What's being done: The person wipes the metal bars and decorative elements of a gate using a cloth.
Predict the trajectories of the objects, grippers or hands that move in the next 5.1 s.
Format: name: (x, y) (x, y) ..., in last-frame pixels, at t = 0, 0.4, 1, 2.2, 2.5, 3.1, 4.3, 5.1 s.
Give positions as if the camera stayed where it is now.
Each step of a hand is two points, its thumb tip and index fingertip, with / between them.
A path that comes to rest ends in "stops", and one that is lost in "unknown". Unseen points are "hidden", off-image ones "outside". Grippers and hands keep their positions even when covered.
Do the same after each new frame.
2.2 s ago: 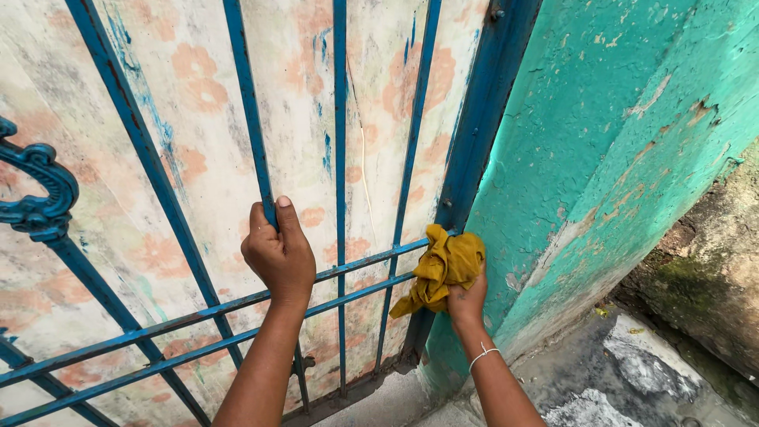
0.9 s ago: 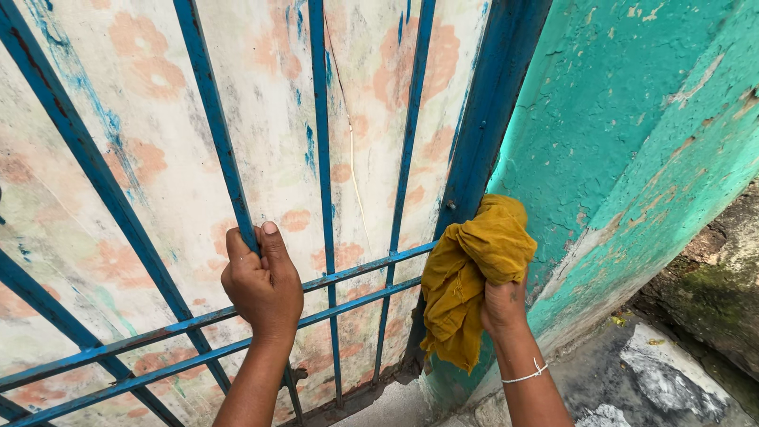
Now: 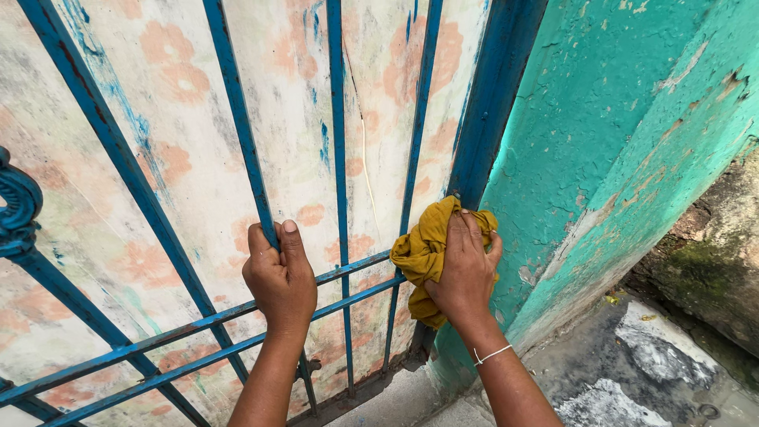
mustard yellow cloth: (434, 254) (447, 278) (432, 294) (405, 318) (449, 295) (347, 306) (419, 285) (414, 305)
left hand: (289, 224)/(292, 242) (290, 224)/(292, 242) (295, 227)/(297, 245) (298, 231)/(287, 240) (306, 256)/(267, 232) (301, 272)/(261, 245) (293, 274)/(272, 251) (291, 275)/(270, 251)
right hand: (429, 279)/(453, 217) (444, 254)/(471, 215) (435, 267)/(450, 235) (409, 307)/(417, 273) (449, 275)/(485, 242) (348, 318)/(333, 284) (416, 261)/(431, 237) (414, 277)/(421, 247)

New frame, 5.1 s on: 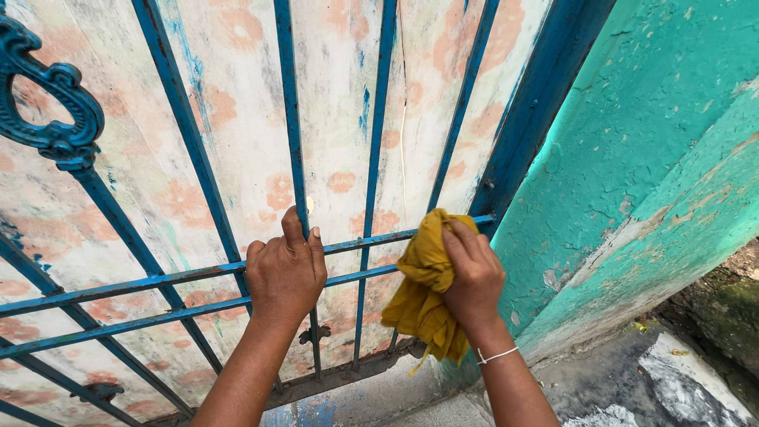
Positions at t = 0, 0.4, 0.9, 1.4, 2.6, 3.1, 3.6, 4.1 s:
mustard yellow cloth: (429, 282) (415, 264) (365, 289) (328, 395) outside (6, 378) outside outside
left hand: (313, 236)/(296, 210) (313, 235)/(293, 209) (298, 297)/(289, 249) (293, 378)/(274, 347) outside (45, 324)/outside outside outside
right hand: (433, 255)/(444, 226) (406, 252)/(424, 224) (375, 278)/(366, 242) (305, 359)/(321, 285) (363, 247)/(371, 221) (320, 246)/(327, 223) (240, 247)/(253, 226) (225, 256)/(239, 234)

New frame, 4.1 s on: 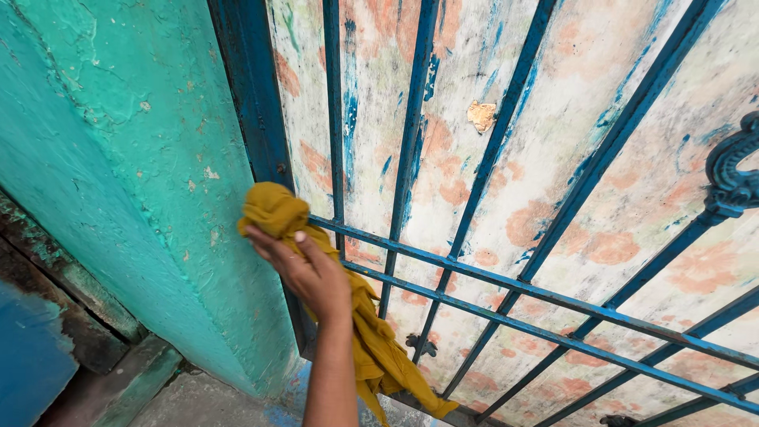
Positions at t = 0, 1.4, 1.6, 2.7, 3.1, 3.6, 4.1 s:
mustard yellow cloth: (326, 279) (488, 311) (494, 311) (531, 339) (563, 342) (755, 406) (525, 343)
left hand: (307, 232)/(259, 225) (518, 298)/(517, 263) (516, 305)/(521, 268) (506, 293)/(491, 272) (641, 330)/(662, 308) outside (484, 272)/(508, 251)
right hand: (728, 319)/(724, 297) outside outside outside outside outside outside

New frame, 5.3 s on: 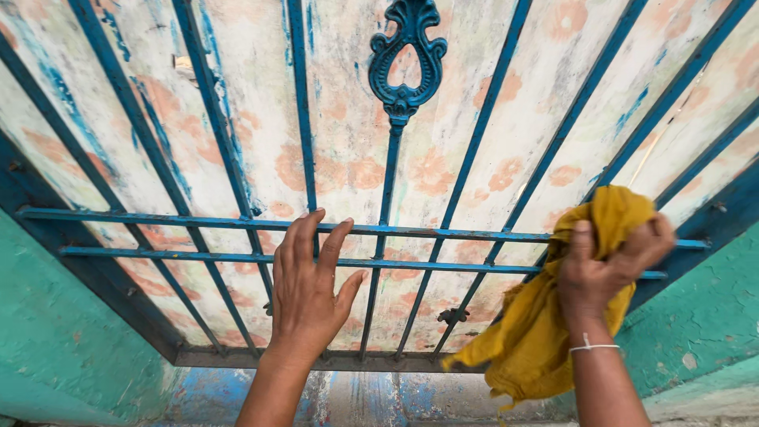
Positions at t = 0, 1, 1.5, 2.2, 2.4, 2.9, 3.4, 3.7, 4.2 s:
mustard yellow cloth: (560, 291) (619, 304) (516, 311) (515, 322) (531, 313) (585, 302) (550, 307) (613, 308) (592, 309)
left hand: (359, 275)/(343, 220) (393, 281)/(368, 222) (398, 281)/(370, 226) (398, 282)/(370, 229) (398, 283)/(371, 230) (400, 280)/(374, 226) (400, 281)/(373, 227) (400, 280)/(372, 222) (427, 277)/(431, 223)
right hand: (593, 223)/(630, 211) (683, 253)/(705, 252) (576, 275)/(600, 256) (538, 284)/(559, 262) (586, 288)/(606, 262) (607, 279)/(641, 258) (601, 283)/(628, 261) (656, 282)/(694, 271) (631, 283)/(657, 258)

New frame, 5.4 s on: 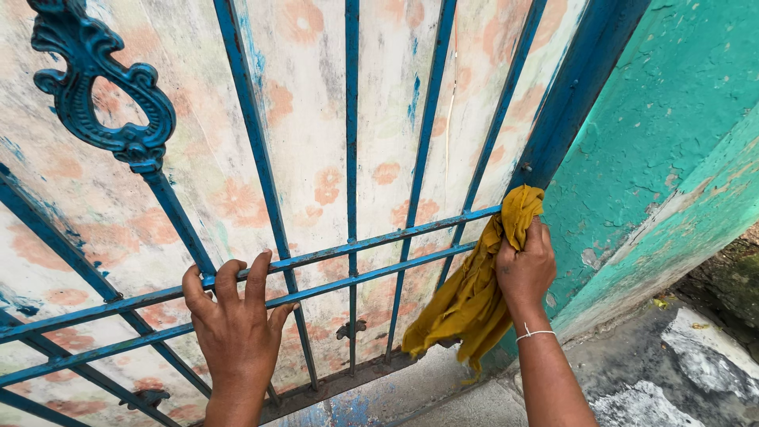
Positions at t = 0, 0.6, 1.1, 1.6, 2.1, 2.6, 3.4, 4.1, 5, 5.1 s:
mustard yellow cloth: (484, 275) (460, 280) (456, 314) (452, 302) (464, 298) (459, 308) (440, 303) (488, 319) (471, 295) (469, 300)
right hand: (508, 234)/(525, 214) (522, 220)/(502, 209) (459, 274)/(473, 250) (463, 277)/(478, 260) (481, 276)/(488, 259) (480, 279)/(484, 259) (490, 256)/(487, 249) (494, 261)/(511, 238) (487, 268)/(498, 251) (480, 269)/(498, 251)

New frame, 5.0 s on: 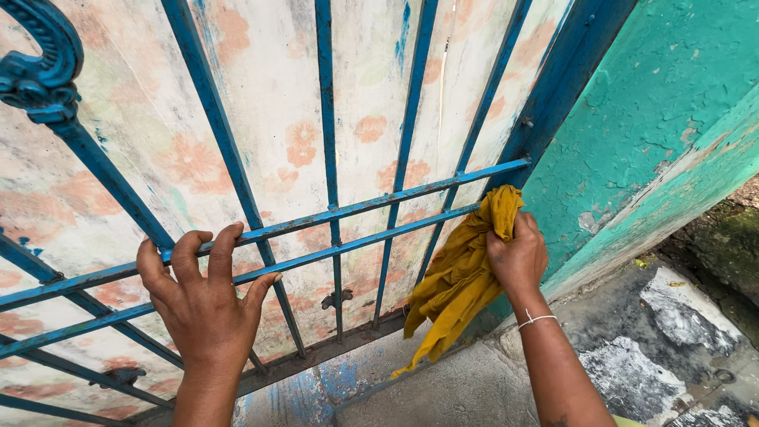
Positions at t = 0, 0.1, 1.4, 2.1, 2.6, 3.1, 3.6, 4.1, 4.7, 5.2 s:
mustard yellow cloth: (466, 263) (464, 268) (451, 247) (450, 273) (436, 263) (469, 263) (411, 267) (453, 226) (467, 259) (451, 261)
right hand: (484, 235)/(496, 216) (476, 236)/(496, 216) (450, 241)/(469, 226) (478, 236)/(485, 225) (459, 237)/(458, 228) (493, 221)/(520, 203) (416, 244)/(440, 227) (444, 216)/(476, 210) (473, 223)/(492, 207) (453, 230)/(472, 212)

